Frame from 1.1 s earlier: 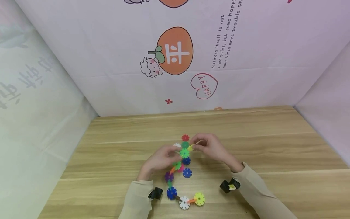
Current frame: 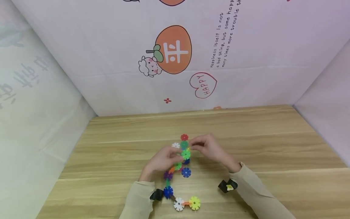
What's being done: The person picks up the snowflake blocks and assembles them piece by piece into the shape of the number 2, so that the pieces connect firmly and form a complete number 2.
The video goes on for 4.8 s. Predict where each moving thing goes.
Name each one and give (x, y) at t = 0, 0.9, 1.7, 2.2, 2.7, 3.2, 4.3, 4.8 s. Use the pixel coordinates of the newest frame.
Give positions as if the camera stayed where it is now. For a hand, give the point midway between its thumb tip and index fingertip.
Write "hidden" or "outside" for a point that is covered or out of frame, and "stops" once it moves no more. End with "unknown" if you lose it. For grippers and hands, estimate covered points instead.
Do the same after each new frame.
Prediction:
yellow snowflake block: (188, 150) (187, 149) (182, 147) (181, 146) (182, 147) (183, 148) (184, 148) (186, 149)
red snowflake block: (184, 137) (184, 137) (184, 137) (183, 137) (184, 138) (187, 140) (188, 141) (189, 142)
left hand: (189, 157) (188, 155) (183, 153) (182, 153) (183, 153) (184, 154) (185, 155) (187, 156)
right hand: (192, 147) (190, 146) (188, 136) (187, 137) (188, 138) (190, 138) stops

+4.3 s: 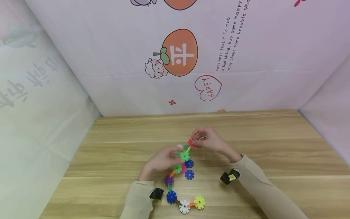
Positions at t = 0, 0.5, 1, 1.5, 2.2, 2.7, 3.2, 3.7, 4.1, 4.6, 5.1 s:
multicolored snowflake block chain: (169, 181) (170, 181) (177, 190) (176, 191) (176, 192) (177, 192) (180, 184) (183, 179) (183, 172) (174, 152) (169, 140)
yellow snowflake block: (188, 150) (190, 151) (192, 153) (191, 155) (192, 156) (193, 156) (197, 151) (200, 148) (203, 144) (205, 133) (206, 138)
red snowflake block: (192, 143) (193, 144) (194, 146) (193, 148) (192, 150) (194, 150) (200, 145) (203, 143) (207, 138) (211, 130) (212, 139)
left hand: (189, 156) (191, 158) (196, 158) (196, 159) (196, 159) (197, 160) (188, 180) (189, 183) (190, 176) (183, 156) (173, 144)
right hand: (195, 141) (196, 143) (197, 145) (196, 147) (195, 148) (196, 149) (201, 144) (204, 140) (208, 136) (213, 129) (212, 135)

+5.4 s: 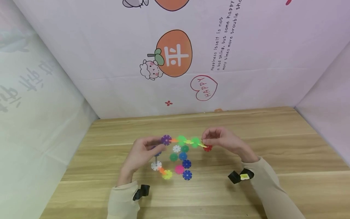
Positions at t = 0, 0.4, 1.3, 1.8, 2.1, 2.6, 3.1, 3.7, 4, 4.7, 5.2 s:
multicolored snowflake block chain: (166, 140) (174, 145) (183, 144) (193, 131) (196, 125) (196, 124) (196, 124) (181, 116) (175, 114) stops
yellow snowflake block: (202, 145) (203, 162) (199, 171) (207, 159) (200, 159) hidden hidden hidden hidden hidden hidden
red snowflake block: (208, 147) (206, 164) (201, 174) (208, 162) (201, 163) (195, 163) (192, 162) (182, 155) (177, 154) stops
left hand: (169, 144) (176, 147) (178, 141) (191, 155) (202, 158) (202, 156) (199, 150) (189, 143) (183, 140) stops
right hand: (206, 142) (196, 148) (189, 150) (199, 137) (199, 132) (199, 130) (199, 131) (199, 132) (193, 148) (189, 162) (190, 164)

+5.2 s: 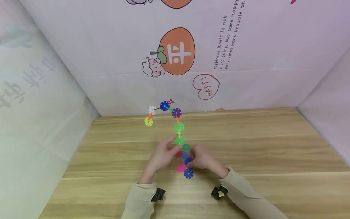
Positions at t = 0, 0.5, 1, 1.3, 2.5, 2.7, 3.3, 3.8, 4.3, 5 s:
dark blue snowflake block: (189, 161) (185, 154) (186, 147) (186, 149) stops
right hand: (191, 163) (192, 152) (189, 148) (189, 150) (189, 150) (189, 151) (189, 153) (189, 151) stops

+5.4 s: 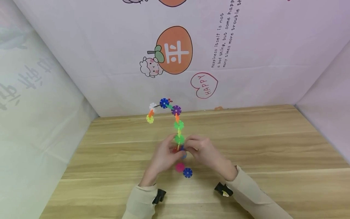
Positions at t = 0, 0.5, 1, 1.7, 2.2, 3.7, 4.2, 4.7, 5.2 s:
multicolored snowflake block chain: (176, 110) (169, 111) (174, 112) stops
dark green snowflake block: hidden hidden hidden hidden (185, 147) (185, 146) (185, 146) (187, 138) (186, 140)
right hand: (187, 148) (187, 148) (186, 150) (187, 148) (193, 140) (188, 146) (190, 144) (192, 137) (191, 138)

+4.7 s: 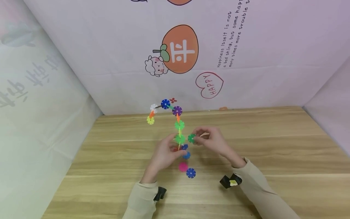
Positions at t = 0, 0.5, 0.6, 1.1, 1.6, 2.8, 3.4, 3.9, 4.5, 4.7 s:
left hand: (189, 144) (190, 143) (189, 143) (189, 142) (189, 141) (188, 140) (185, 138) stops
right hand: (196, 137) (196, 138) (196, 138) (195, 140) (194, 140) (194, 140) (196, 134) (196, 148) (192, 162) (192, 166)

